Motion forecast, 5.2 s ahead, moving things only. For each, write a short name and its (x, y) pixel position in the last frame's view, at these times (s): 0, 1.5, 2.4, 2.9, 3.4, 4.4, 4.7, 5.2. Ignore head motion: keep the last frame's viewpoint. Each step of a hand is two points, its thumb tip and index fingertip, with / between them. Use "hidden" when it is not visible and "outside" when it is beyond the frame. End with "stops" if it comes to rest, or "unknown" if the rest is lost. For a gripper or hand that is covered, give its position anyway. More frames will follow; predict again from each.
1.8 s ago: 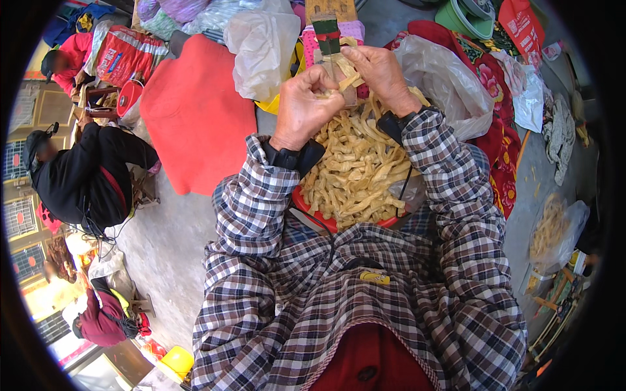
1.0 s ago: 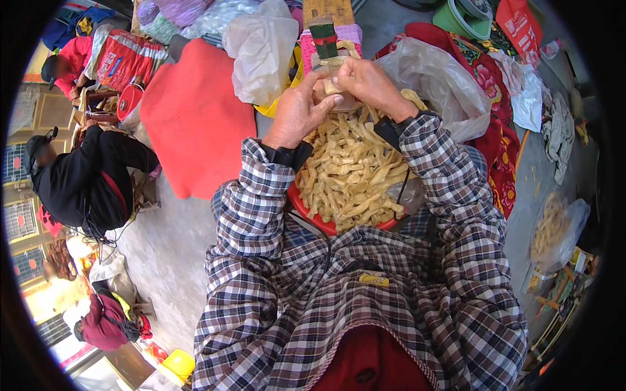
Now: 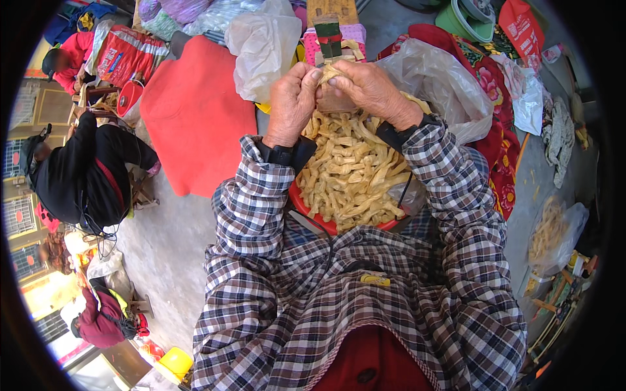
long pale yellow tofu skin strip: (330, 71) (325, 80) (338, 79) (343, 89) (336, 74) (333, 53) (332, 70) (333, 84)
left hand: (319, 72)/(321, 79) (314, 83)/(310, 73) (333, 85)/(326, 75) (337, 97)/(335, 95) (323, 78)/(320, 75) (299, 69)/(298, 73) (319, 77)/(316, 74) (320, 73)/(321, 76)
right hand: (330, 80)/(329, 70) (333, 77)/(324, 82) (341, 56)/(343, 67) (343, 58)/(350, 67) (349, 66)/(356, 65) (376, 40)/(350, 48) (328, 86)/(324, 64) (327, 88)/(333, 70)

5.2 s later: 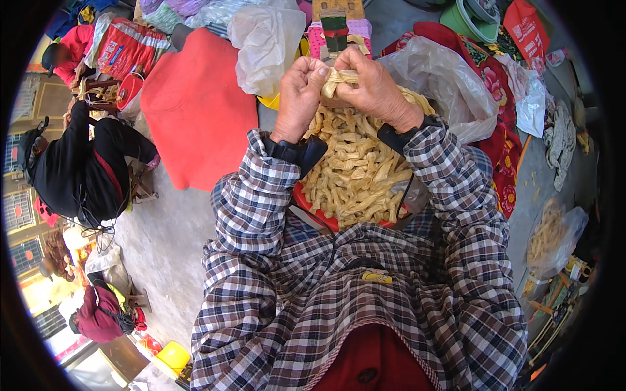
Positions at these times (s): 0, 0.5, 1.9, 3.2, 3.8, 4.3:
long pale yellow tofu skin strip: (338, 78) (338, 82) (353, 86) (375, 75) (383, 79) (379, 66)
left hand: (325, 67)/(327, 70) (336, 89)/(330, 74) (350, 97)/(345, 94) (194, 110)/(203, 109) (266, 154)/(270, 153) (268, 212)/(263, 205)
right hand: (333, 82)/(338, 64) (338, 86)/(338, 82) (343, 59)/(350, 72) (369, 59)/(380, 66) (382, 66)/(388, 71) (378, 57)/(382, 62)

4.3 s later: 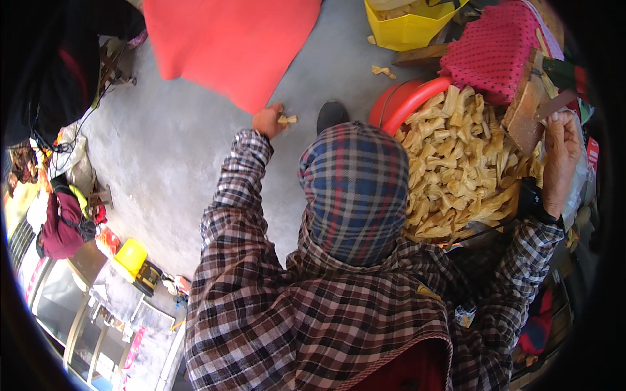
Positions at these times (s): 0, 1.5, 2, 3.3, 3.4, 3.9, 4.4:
long pale yellow tofu skin strip: (548, 119) (537, 130) (534, 119) (521, 100) (517, 99) (540, 114) (547, 111)
small tofu skin knot: (288, 119) (449, 84) (525, 242) hidden hidden hidden hidden
small tofu skin knot: (382, 71) (439, 64) hidden hidden hidden hidden hidden
left hand: (283, 125)/(279, 114) (381, 65)/(406, 57) (459, 165)/(478, 159) (402, 136)/(409, 130) (417, 144)/(426, 136) (535, 138)/(533, 120) (554, 98)/(534, 90)
right hand: (554, 114)/(551, 120) (546, 130)/(543, 142) (539, 117)/(536, 128) (529, 100)/(525, 100) (524, 99)/(519, 100) (546, 114)/(537, 101) (546, 131)/(530, 125)

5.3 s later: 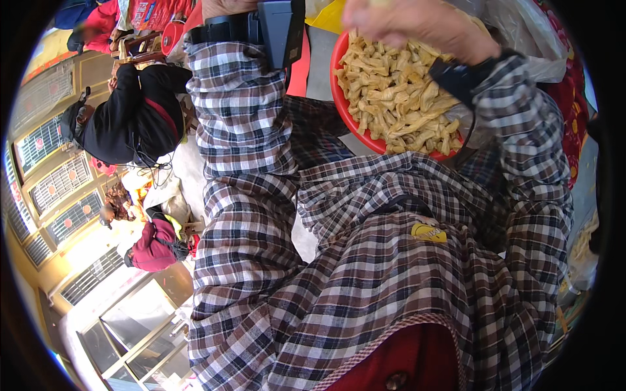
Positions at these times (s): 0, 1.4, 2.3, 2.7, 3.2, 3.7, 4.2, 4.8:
long pale yellow tofu skin strip: hidden (354, 23) outside outside outside outside outside outside
right hand: outside/(364, 17) (320, 91)/(325, 105) unknown

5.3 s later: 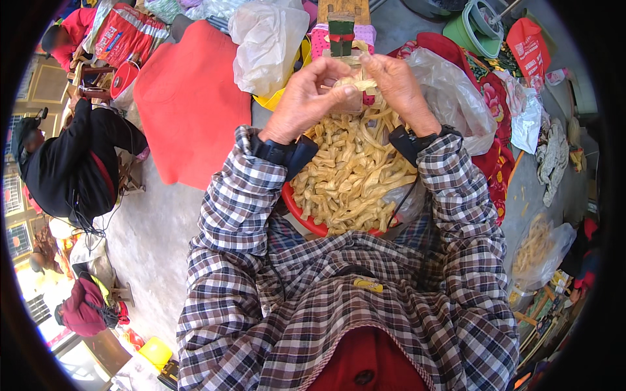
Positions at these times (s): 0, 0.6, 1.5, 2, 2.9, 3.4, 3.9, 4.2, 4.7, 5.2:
long pale yellow tofu skin strip: (356, 84) (368, 83) (355, 81) (366, 81) (341, 69) (338, 85) (355, 69) (349, 81) stops
left hand: (350, 88)/(348, 75) (348, 95)/(345, 91) (352, 90)/(345, 101) (365, 94)/(359, 92) (325, 73)/(316, 78) (346, 88)/(333, 91) (339, 80)/(341, 78) (338, 80)/(336, 74) (337, 67)/(342, 68) (340, 87)/(341, 69)
right hand: (361, 59)/(362, 72) (373, 54)/(378, 65) (356, 69)/(357, 86) (363, 55)/(368, 70) (351, 71)/(363, 68) (344, 79)/(355, 92) (371, 48)/(354, 49) (343, 92)/(343, 88) (343, 80)/(347, 64) (343, 85)/(342, 82)

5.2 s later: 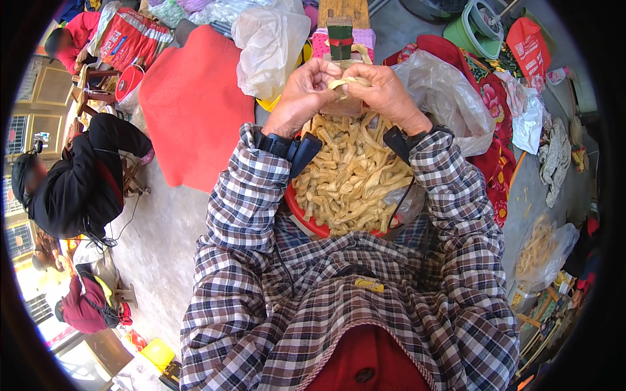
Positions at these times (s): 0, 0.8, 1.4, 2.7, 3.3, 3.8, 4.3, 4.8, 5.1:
long pale yellow tofu skin strip: (345, 83) (354, 72) (343, 86) (334, 78) (344, 74) (335, 76) (349, 91) (337, 75) (344, 84)
left hand: (340, 89)/(341, 72) (338, 74)/(338, 93) (353, 91)/(346, 82) (333, 68)/(339, 76) (340, 82)/(342, 73) (335, 79)/(331, 69) (337, 78)/(335, 69) (333, 76)/(327, 75) (337, 78)/(332, 79)
right hand: (343, 87)/(342, 84) (361, 48)/(355, 61) (348, 65)/(357, 73) (347, 85)/(334, 73) (356, 64)/(352, 59) (339, 82)/(340, 77) (354, 77)/(339, 76) (344, 74)/(336, 70) (346, 78)/(336, 76)

